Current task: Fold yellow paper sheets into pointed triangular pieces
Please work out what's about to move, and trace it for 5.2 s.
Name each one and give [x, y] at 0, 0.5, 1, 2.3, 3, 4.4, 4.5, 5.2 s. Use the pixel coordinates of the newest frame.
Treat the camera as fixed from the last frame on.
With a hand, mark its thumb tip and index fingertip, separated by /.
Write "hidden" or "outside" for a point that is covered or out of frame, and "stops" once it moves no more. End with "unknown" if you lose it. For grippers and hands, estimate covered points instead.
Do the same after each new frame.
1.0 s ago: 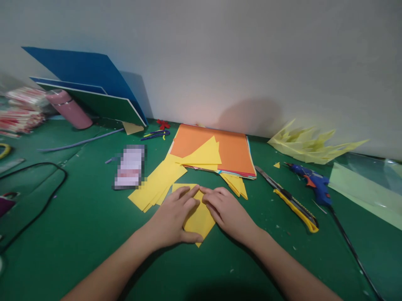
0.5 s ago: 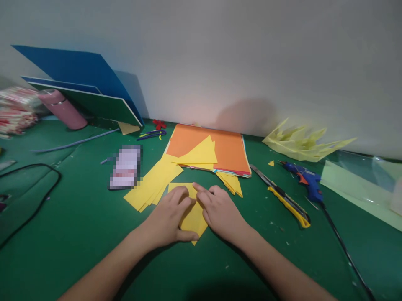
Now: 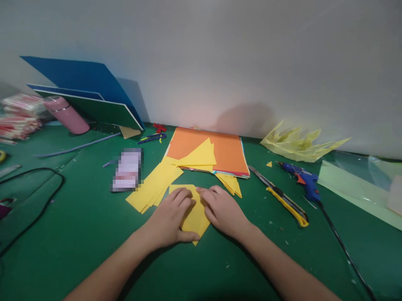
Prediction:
left hand: [199, 239]/[196, 208] [199, 239]/[196, 207] [198, 239]/[196, 207] [185, 195]/[179, 183] [180, 194]/[178, 179] [192, 209]/[195, 212] [190, 209]/[194, 209] [193, 211]/[195, 215]
right hand: [208, 203]/[197, 199] [222, 207]/[219, 216] [227, 207]/[219, 214] [205, 216]/[193, 212] [204, 217]/[193, 213] [207, 218]/[199, 219] stops

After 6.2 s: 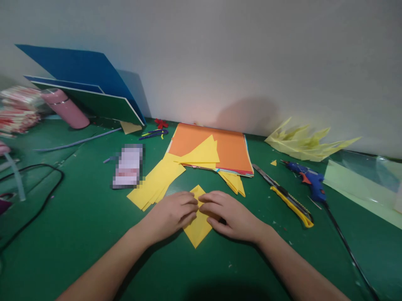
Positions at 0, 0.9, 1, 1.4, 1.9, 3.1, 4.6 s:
left hand: [198, 212]/[200, 215] [194, 212]/[197, 213] [193, 213]/[198, 212] [194, 221]/[195, 211] [194, 226]/[197, 209] [176, 198]/[187, 198] [201, 214]/[198, 206]
right hand: [208, 218]/[200, 215] [201, 201]/[197, 206] [201, 202]/[197, 206] [200, 205]/[195, 204] [204, 202]/[196, 203] [200, 213]/[200, 195] [213, 193]/[209, 192]

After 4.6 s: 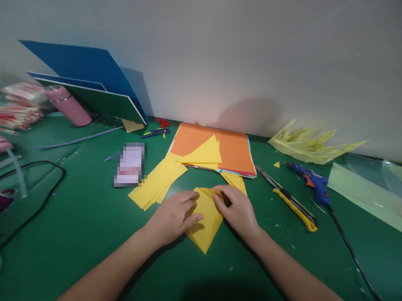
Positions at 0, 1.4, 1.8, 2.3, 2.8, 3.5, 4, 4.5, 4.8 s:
left hand: [203, 215]/[199, 206] [208, 217]/[202, 202] [204, 211]/[205, 196] stops
right hand: [215, 194]/[211, 193] [215, 198]/[207, 197] [216, 198]/[208, 198] [217, 197]/[208, 198] [217, 197]/[208, 198] [216, 198]/[208, 199] [217, 199]/[209, 200] [220, 199]/[205, 192] [227, 195]/[212, 193]

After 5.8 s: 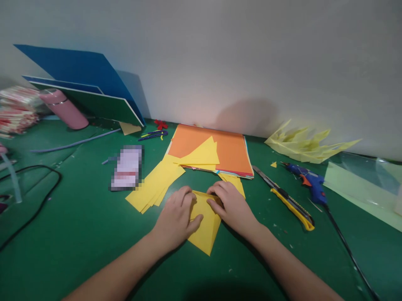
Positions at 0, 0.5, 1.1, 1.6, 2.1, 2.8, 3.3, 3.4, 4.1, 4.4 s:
yellow folded paper sheet: [205, 220] [205, 222] [202, 223] [195, 224] stops
left hand: [197, 213]/[196, 203] [200, 214]/[201, 202] [200, 213]/[199, 194] [181, 192]/[181, 182] [179, 190]/[178, 182] [179, 194]/[180, 191] [178, 194]/[182, 199] [178, 194]/[182, 198] [181, 195]/[185, 194] [182, 196]/[186, 201]
right hand: [209, 198]/[207, 198] [210, 201]/[205, 208] [207, 204]/[204, 207] [205, 206]/[202, 206] [207, 205]/[201, 199] [209, 215]/[194, 203] [208, 206]/[200, 185] [207, 210]/[191, 196] [208, 206]/[201, 199] [206, 210]/[192, 205]

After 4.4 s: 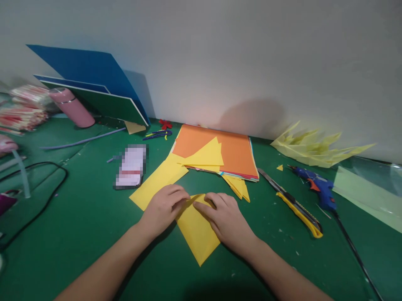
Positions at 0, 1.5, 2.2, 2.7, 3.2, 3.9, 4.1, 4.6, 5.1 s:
left hand: [186, 196]/[189, 202] [187, 204]/[194, 207] [180, 202]/[194, 207] [183, 203]/[193, 207] [171, 202]/[180, 213] [188, 207]/[185, 209] [199, 219]/[195, 214] [195, 232]/[195, 220] [189, 228]/[187, 225]
right hand: [209, 211]/[195, 206] [208, 207]/[198, 196] [208, 207]/[199, 196] [209, 210]/[197, 197] [208, 207]/[199, 195] [210, 207]/[200, 194] [210, 207]/[199, 193] [210, 207]/[199, 201] [210, 207]/[199, 196]

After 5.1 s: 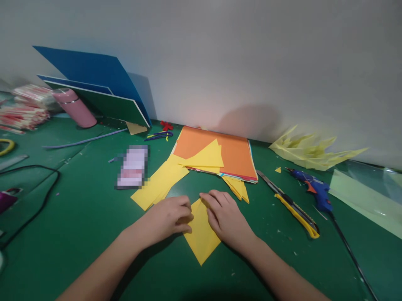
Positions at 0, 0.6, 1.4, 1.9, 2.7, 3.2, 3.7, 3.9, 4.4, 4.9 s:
yellow folded paper sheet: [201, 229] [204, 228] [203, 201] [200, 213] [202, 214] [200, 212] [200, 213] [200, 203] [199, 198] [197, 200]
left hand: [190, 228]/[188, 225] [190, 228]/[189, 224] [186, 197]/[184, 199] [177, 210]/[182, 221] [199, 225]/[201, 194] [198, 227]/[195, 205] [193, 235]/[198, 208] [193, 217]/[193, 212] [184, 203]/[183, 201] [183, 204]/[177, 208]
right hand: [210, 207]/[199, 197] [216, 204]/[215, 181] [222, 198]/[216, 196] [222, 204]/[210, 203] [216, 206]/[203, 193] [211, 203]/[198, 185] [206, 237]/[203, 206] [210, 215]/[206, 209] [213, 201]/[210, 202] [212, 204]/[205, 198]

